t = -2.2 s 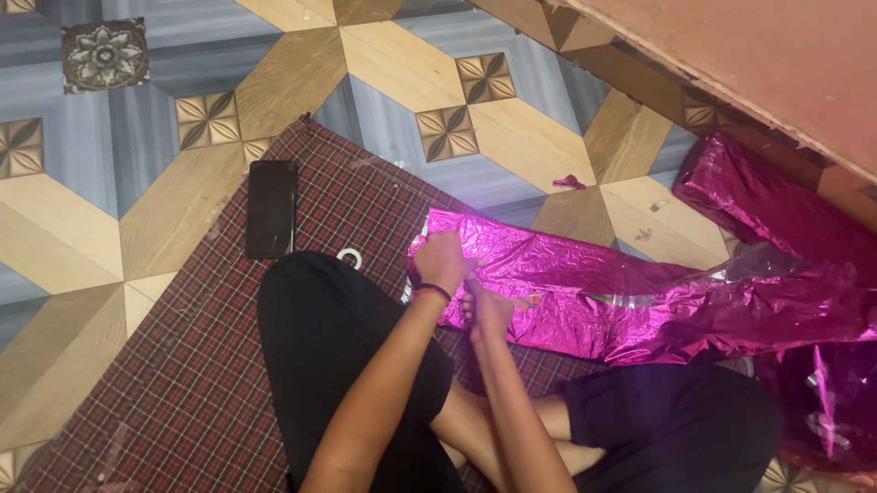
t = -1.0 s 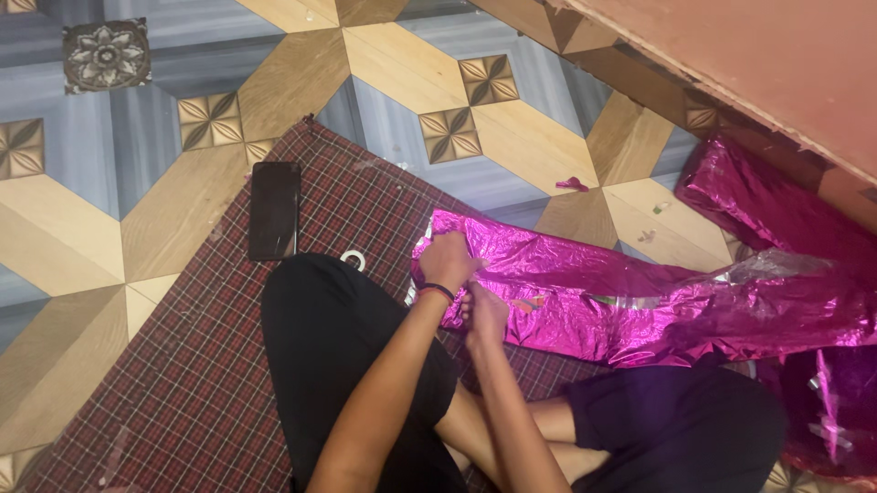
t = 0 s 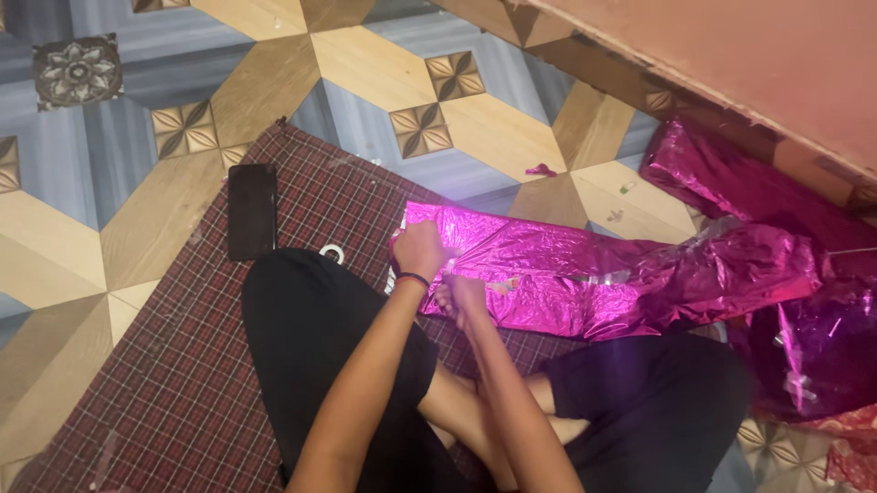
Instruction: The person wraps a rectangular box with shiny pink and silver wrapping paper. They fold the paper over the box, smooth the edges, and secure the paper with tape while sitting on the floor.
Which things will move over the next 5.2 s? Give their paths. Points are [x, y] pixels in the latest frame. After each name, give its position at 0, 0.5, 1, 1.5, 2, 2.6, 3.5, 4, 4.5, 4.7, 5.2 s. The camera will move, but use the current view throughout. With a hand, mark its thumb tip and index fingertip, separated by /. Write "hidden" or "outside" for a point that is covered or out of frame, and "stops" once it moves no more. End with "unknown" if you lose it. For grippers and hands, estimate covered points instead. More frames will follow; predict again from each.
long box in shiny pink and silver wrapping paper: [507, 274] [514, 272] [498, 266] [461, 251] [455, 249] [458, 254] [465, 260] [466, 261] stops
left hand: [458, 255]/[432, 241] [458, 278]/[416, 234] [430, 224]/[401, 215] [451, 221]/[439, 207] [490, 276]/[508, 251] [503, 281]/[510, 264] [508, 313]/[512, 286] [512, 335]/[527, 266] [508, 332]/[533, 276] [511, 333]/[537, 286] [516, 330]/[540, 274]
right hand: [445, 277]/[441, 289] [528, 293]/[516, 300] [542, 332]/[585, 289] [505, 315]/[539, 278] [535, 293]/[552, 267] [546, 274]/[558, 274] [551, 281]/[549, 274] [553, 288]/[550, 279] [559, 294]/[556, 288] [554, 296]/[557, 279] [516, 323]/[547, 277]

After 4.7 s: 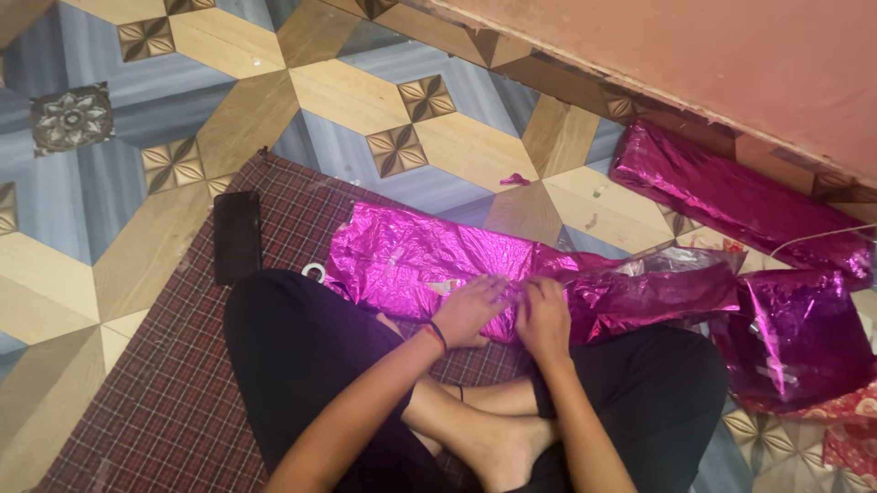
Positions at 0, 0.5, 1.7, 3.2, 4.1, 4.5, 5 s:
left hand: [485, 340]/[506, 293] [489, 337]/[507, 281] [484, 306]/[485, 290] [482, 323]/[491, 285] [485, 309]/[488, 293] [482, 303]/[484, 295] [484, 308]/[486, 288]
right hand: [522, 301]/[523, 285] [487, 330]/[513, 283] [502, 307]/[512, 280] [774, 326]/[767, 320] [656, 301]/[656, 295] [522, 306]/[515, 289] [507, 311]/[498, 293]

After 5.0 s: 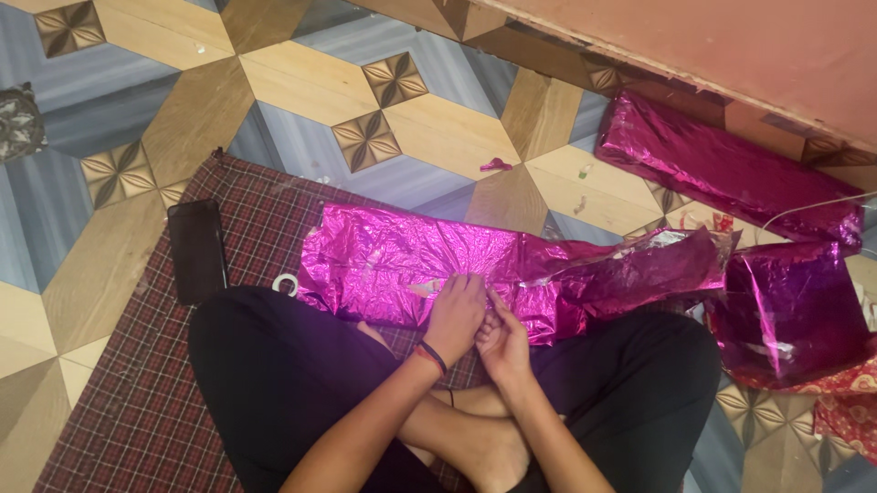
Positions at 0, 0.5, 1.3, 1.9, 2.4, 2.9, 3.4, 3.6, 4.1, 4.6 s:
left hand: [477, 310]/[477, 288] [474, 311]/[485, 270] [476, 308]/[483, 266] [481, 301]/[485, 270] [476, 312]/[489, 271] [477, 326]/[500, 268] [474, 327]/[490, 269] [479, 309]/[491, 269] [480, 310]/[494, 278] [480, 337]/[490, 277]
right hand: [499, 308]/[489, 289] [499, 300]/[490, 288] [491, 295]/[486, 303] [498, 294]/[493, 303] [493, 294]/[508, 308] [492, 291]/[510, 302] [519, 306]/[525, 309] [496, 304]/[500, 287] [508, 295]/[513, 283] [514, 301]/[518, 298]

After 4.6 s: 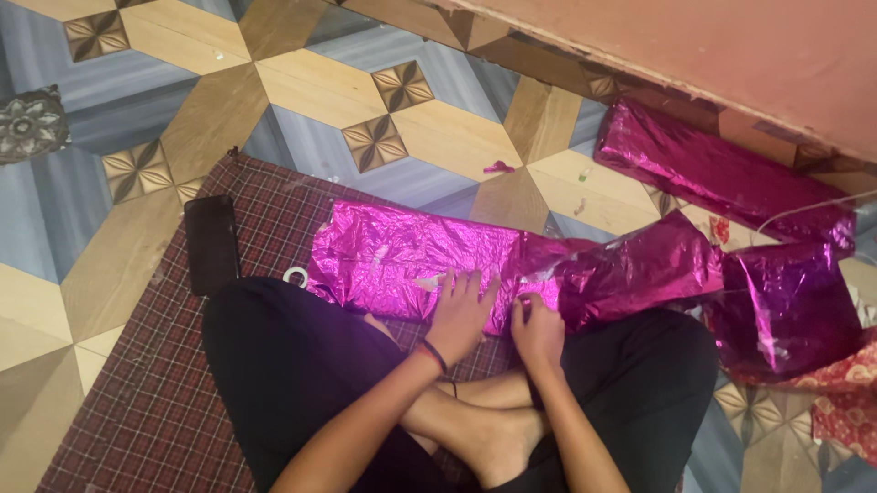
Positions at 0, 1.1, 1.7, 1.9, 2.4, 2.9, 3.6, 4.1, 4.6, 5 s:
long box in shiny pink and silver wrapping paper: [428, 266] [419, 247] stops
left hand: [484, 335]/[494, 275] [493, 326]/[480, 305] [461, 294]/[434, 247] [461, 293]/[434, 248] [459, 297]/[436, 251] [460, 297]/[437, 252] [460, 296]/[437, 251] [461, 292]/[436, 248] [443, 292]/[435, 251] [416, 261]/[425, 240]
right hand: [517, 300]/[522, 298] [499, 296]/[506, 292] [504, 292]/[507, 289] [510, 288]/[513, 285] [738, 315]/[741, 313] [792, 320]/[747, 318] [788, 319]/[782, 312] [745, 292]/[736, 290] [474, 291]/[484, 275] [449, 265]/[431, 259]

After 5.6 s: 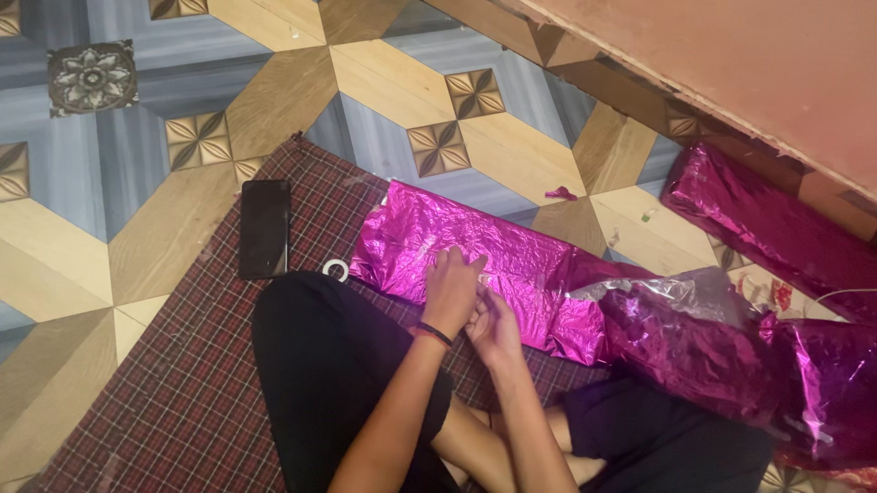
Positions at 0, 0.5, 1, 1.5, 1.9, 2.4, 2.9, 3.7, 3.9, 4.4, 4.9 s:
long box in shiny pink and silver wrapping paper: [477, 264] [477, 264] [478, 267] [478, 268] [482, 269] [483, 262] [478, 261] [478, 263] [480, 263] [493, 234] [490, 227]
left hand: [480, 280]/[484, 258] [474, 277]/[478, 263] [469, 282]/[479, 268] [472, 293]/[484, 266] [471, 297]/[484, 273] [470, 305]/[473, 292] [466, 307]/[471, 283] [433, 276]/[391, 285] [444, 279]/[414, 281] [466, 276]/[456, 272] [506, 282]/[486, 267]
right hand: [490, 291]/[475, 286] [481, 279]/[478, 293] [477, 287]/[476, 298] [476, 283]/[472, 292] [555, 345]/[542, 348] [567, 343]/[556, 340] [557, 342]/[548, 340] [536, 347]/[562, 325] [534, 349]/[558, 327] [501, 365]/[504, 337] [514, 364]/[514, 344]

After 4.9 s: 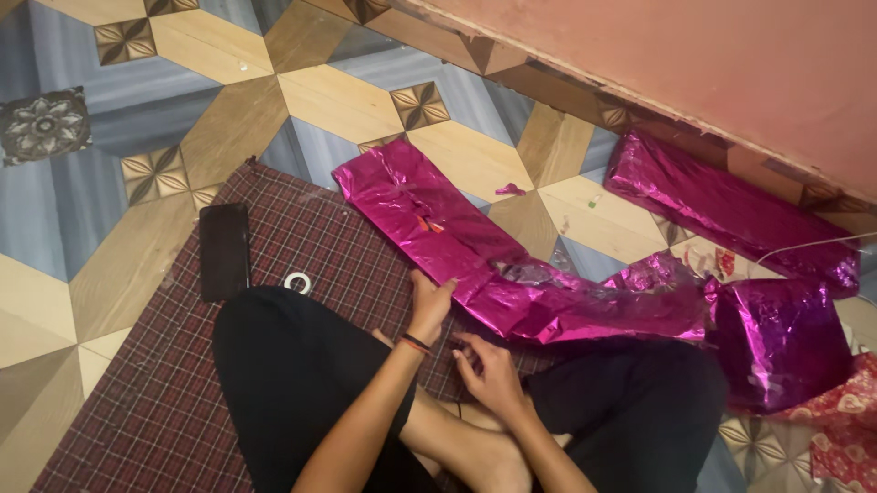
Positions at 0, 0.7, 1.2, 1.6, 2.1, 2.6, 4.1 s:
long box in shiny pink and silver wrapping paper: [432, 230] [418, 210] [441, 214] [470, 227] [473, 224] [469, 232] [466, 228]
left hand: [452, 280]/[433, 268] [416, 261]/[393, 245] [425, 261]/[418, 243] [433, 273]/[423, 256] [428, 267]/[417, 264] [436, 267]/[438, 264] outside
right hand: [457, 353]/[456, 334] [490, 382]/[548, 337] [609, 443]/[613, 427] [494, 492]/[508, 489] [520, 481]/[541, 476] [538, 490]/[557, 482] [577, 475]/[569, 475]

